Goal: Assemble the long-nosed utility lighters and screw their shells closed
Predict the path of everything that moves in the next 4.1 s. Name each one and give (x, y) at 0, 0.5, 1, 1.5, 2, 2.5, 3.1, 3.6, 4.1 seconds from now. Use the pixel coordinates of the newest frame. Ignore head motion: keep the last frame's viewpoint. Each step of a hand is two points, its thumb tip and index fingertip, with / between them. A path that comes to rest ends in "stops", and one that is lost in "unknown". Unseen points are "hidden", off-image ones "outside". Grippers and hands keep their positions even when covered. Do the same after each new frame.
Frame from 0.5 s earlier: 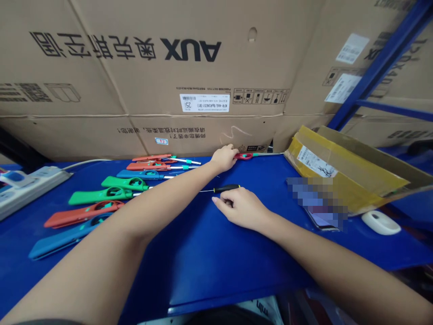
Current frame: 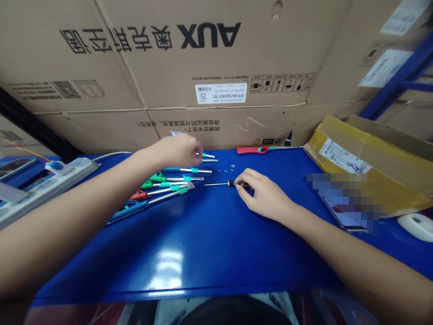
blue lighter body shell: (130, 209) (177, 221) (226, 235) (221, 237) (228, 234) (228, 224) (232, 224) (229, 233) (229, 233)
blue lighter shell cover: hidden hidden hidden (222, 211) (221, 201) stops
metal lighter nozzle with wires and fuel tank: hidden hidden hidden (257, 242) (242, 235) (240, 216) (239, 207) (242, 203) (242, 201)
green plastic trigger: hidden hidden hidden (237, 239) (236, 230) (235, 218) (227, 208) (228, 205) (224, 208)
right hand: (239, 187)/(235, 188) (232, 196)/(229, 198) (228, 245)/(229, 225) (239, 208)/(251, 213) (245, 244)/(248, 233) (247, 216)/(248, 221) (242, 208)/(246, 209) (246, 207)/(248, 204) (249, 200)/(250, 203)

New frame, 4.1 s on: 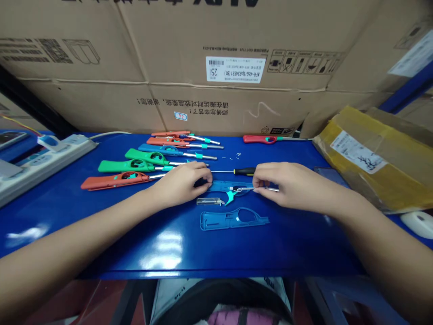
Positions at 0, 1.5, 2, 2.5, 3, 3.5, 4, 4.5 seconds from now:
blue lighter body shell: (232, 219) (232, 219) (232, 219) (232, 219) (232, 219) (232, 219) (232, 219) (236, 210)
metal lighter nozzle with wires and fuel tank: (250, 189) (241, 200) (249, 199) (250, 198) (250, 198) (269, 199) (268, 205) (265, 205)
green plastic trigger: (231, 195) (229, 190) (224, 188) (231, 189) (262, 166) (276, 183) (286, 193) (288, 193)
left hand: (210, 183)/(210, 184) (230, 201)/(235, 180) (226, 195)/(227, 185) (233, 198)/(234, 184) (257, 197)/(255, 168) (248, 197)/(245, 198) (253, 226)/(253, 196) (236, 214)/(238, 195)
right hand: (259, 188)/(259, 191) (236, 191)/(238, 196) (243, 201)/(247, 202) (245, 187)/(240, 189) (261, 166)/(259, 165) (272, 192)/(268, 191) (273, 209)/(274, 209) (273, 212)/(275, 209)

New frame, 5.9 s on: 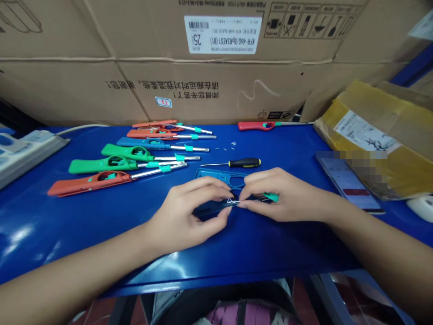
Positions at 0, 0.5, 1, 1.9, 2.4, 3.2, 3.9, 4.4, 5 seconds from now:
blue lighter body shell: (215, 209) (225, 207) (228, 207) (228, 209) (227, 203) stops
metal lighter nozzle with wires and fuel tank: (241, 202) (241, 202) (242, 202) (243, 202) (246, 200) (248, 200) stops
green plastic trigger: (271, 197) (268, 201) (262, 205) (261, 205) (246, 183) (243, 177) (246, 170) (250, 172) (241, 186)
left hand: (228, 207)/(234, 199) (232, 196)/(229, 188) (235, 199)/(231, 190) (234, 194)/(235, 190) (232, 194)/(232, 190) (230, 194)/(230, 191) stops
right hand: (244, 204)/(241, 210) (240, 206)/(237, 208) (235, 205)/(241, 211) (235, 203)/(238, 205) (248, 188)/(235, 188) (240, 183)/(238, 177) (243, 158)/(255, 177) (243, 165)/(242, 167) (240, 190)/(240, 183)

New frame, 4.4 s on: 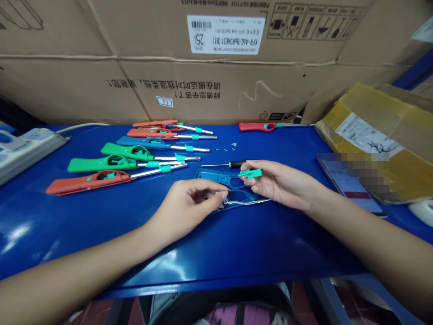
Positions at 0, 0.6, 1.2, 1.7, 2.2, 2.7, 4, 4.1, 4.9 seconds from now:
blue lighter body shell: (229, 204) (229, 205) (228, 204) (227, 205) (226, 205) (224, 206) (220, 208) stops
metal lighter nozzle with wires and fuel tank: (252, 202) (252, 201) (250, 201) (247, 201) (246, 202) (248, 200) (231, 204) (230, 204) (251, 201)
green plastic trigger: (251, 173) (242, 188) (237, 194) (237, 193) (238, 195) (239, 191) (232, 197) (234, 196) (231, 200)
left hand: (229, 196)/(230, 195) (229, 195)/(230, 192) (230, 196)/(233, 189) (227, 198)/(233, 190) (227, 201)/(236, 194) (224, 195)/(232, 189) (220, 199)/(227, 196) stops
right hand: (244, 166)/(244, 169) (242, 192)/(241, 185) (236, 197)/(235, 190) (236, 197)/(237, 188) (236, 198)/(236, 191) (236, 196)/(237, 186) (235, 203)/(231, 195) (236, 202)/(232, 194) (235, 204)/(231, 198)

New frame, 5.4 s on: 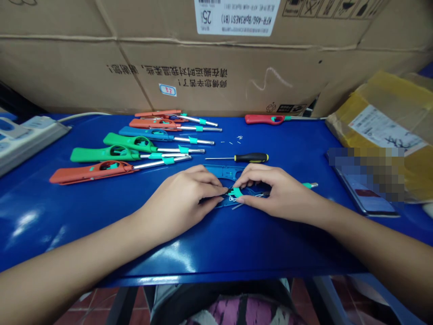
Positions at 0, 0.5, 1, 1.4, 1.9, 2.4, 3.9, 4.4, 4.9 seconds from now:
blue lighter body shell: (226, 203) (218, 204) (217, 204) (229, 203) (232, 202) (232, 201) (230, 204) (231, 204) (230, 201)
metal lighter nozzle with wires and fuel tank: (260, 195) (260, 195) (260, 195) (260, 195) (250, 200) (250, 201) (245, 206) (245, 207) (267, 197)
green plastic trigger: (236, 193) (234, 196) (236, 196) (238, 194) (238, 194) (238, 194) (237, 197) (239, 199) (240, 202)
left hand: (223, 198)/(230, 196) (223, 208)/(227, 200) (223, 210)/(235, 195) (227, 207)/(233, 200) (227, 208)/(233, 199) (228, 207)/(234, 199) (227, 208)/(240, 189) (227, 210)/(246, 186) (237, 207)/(243, 196)
right hand: (240, 198)/(235, 192) (238, 200)/(232, 195) (240, 200)/(234, 195) (247, 198)/(241, 191) (255, 196)/(254, 204) (255, 198)/(256, 206) (242, 200)/(243, 188) (247, 202)/(249, 193) (246, 202)/(251, 198)

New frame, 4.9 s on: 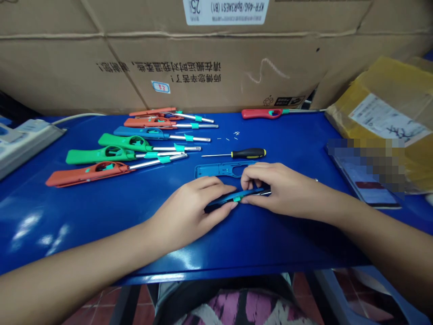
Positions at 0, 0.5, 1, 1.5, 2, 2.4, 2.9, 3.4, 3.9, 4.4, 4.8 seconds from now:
blue lighter body shell: (227, 198) (224, 194) (226, 194) (233, 195) (236, 194) stops
metal lighter nozzle with wires and fuel tank: (264, 193) (264, 191) (267, 193) (260, 193) (252, 195) (254, 191) (261, 188) (261, 188) (262, 187) (254, 190) (255, 190)
green plastic trigger: (237, 199) (235, 194) (236, 192) (234, 195) (236, 192) (235, 190) stops
left hand: (234, 204)/(240, 192) (233, 200)/(235, 192) (231, 195)/(238, 182) (231, 202)/(238, 188) (230, 202)/(240, 194) (228, 202)/(242, 196) (224, 200)/(240, 194) stops
right hand: (243, 198)/(248, 194) (242, 199)/(237, 188) (247, 195)/(235, 185) (262, 194)/(262, 190) (254, 195)/(259, 193) (258, 189)/(258, 186) (267, 191)/(270, 190) (267, 190)/(266, 195) (264, 193)/(262, 189) (252, 189)/(257, 189) (253, 187)/(260, 188)

